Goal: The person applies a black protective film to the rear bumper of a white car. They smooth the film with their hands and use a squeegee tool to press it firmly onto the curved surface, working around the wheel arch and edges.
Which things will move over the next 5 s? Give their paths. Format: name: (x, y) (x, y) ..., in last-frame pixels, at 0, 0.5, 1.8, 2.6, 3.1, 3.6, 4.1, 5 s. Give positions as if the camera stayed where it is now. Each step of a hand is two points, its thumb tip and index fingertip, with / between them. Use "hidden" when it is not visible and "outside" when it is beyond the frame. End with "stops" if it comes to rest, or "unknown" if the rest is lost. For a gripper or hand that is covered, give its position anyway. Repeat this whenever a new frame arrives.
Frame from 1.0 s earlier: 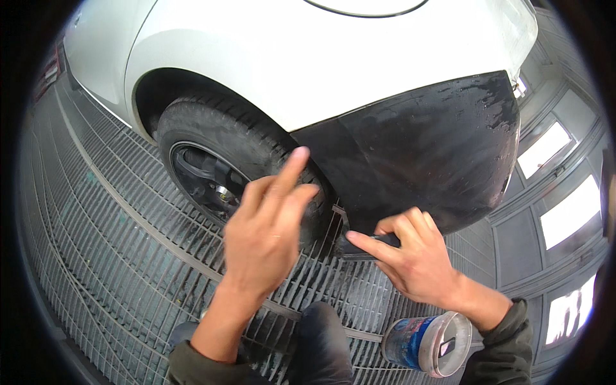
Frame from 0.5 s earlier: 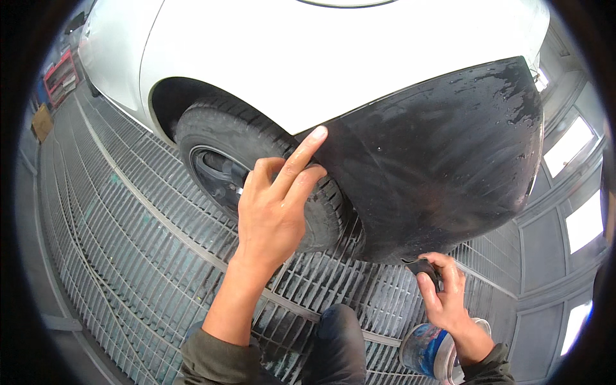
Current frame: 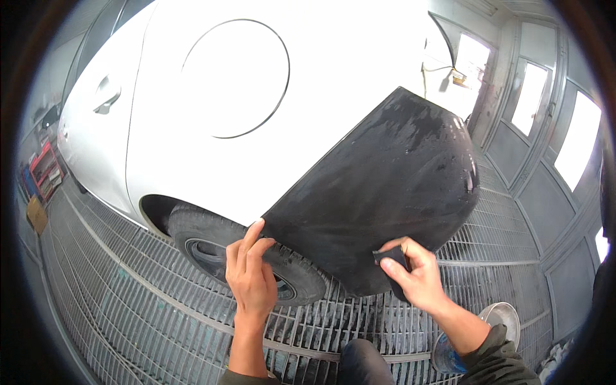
black sandpaper sheet: (393, 268) (416, 208) (403, 153) (375, 164) (325, 207) (304, 226) (280, 247) (305, 293)
left hand: (254, 258)/(267, 240) (284, 253)/(288, 230) (299, 258)/(296, 223) (298, 261)/(295, 225) (255, 265)/(241, 233) (244, 267)/(229, 238) unknown
right hand: (381, 261)/(384, 259) (412, 164)/(410, 160) (410, 99)/(412, 114) (394, 110)/(398, 122) (351, 152)/(357, 166) (332, 173)/(334, 188) (307, 197)/(309, 211) (298, 298)/(297, 283)

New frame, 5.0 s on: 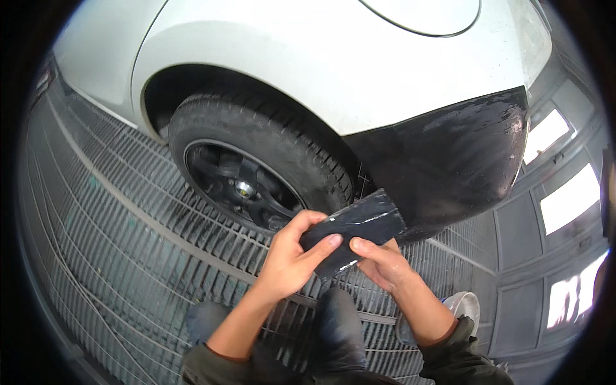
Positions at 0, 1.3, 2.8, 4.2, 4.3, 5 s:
black sandpaper sheet: (354, 231) (353, 190) (357, 192) (357, 257) stops
left hand: (336, 234)/(332, 225) (318, 261)/(310, 245) (304, 252)/(293, 244) (303, 235)/(293, 229) (303, 236)/(294, 233) (278, 250)/(273, 241)
right hand: (349, 236)/(341, 218) (371, 180)/(341, 144) (372, 179)/(341, 148) (366, 256)/(358, 237) (369, 254)/(362, 236) (363, 261)/(359, 248)

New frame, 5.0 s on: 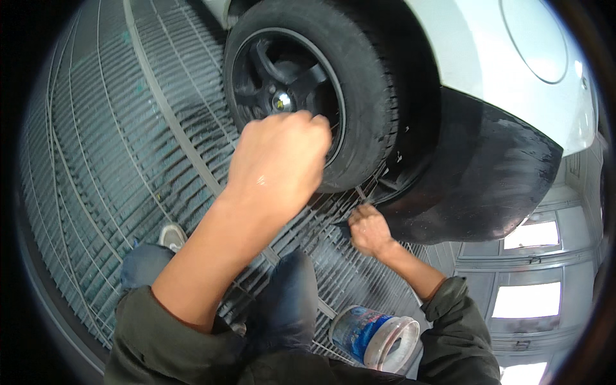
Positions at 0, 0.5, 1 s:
black sandpaper sheet: (346, 228) (347, 183) (409, 128)
left hand: (312, 154)/(311, 143) (348, 153)/(337, 156) (413, 93)/(389, 84)
right hand: (353, 233)/(353, 219) (384, 211)/(386, 192) (483, 222)/(485, 213)

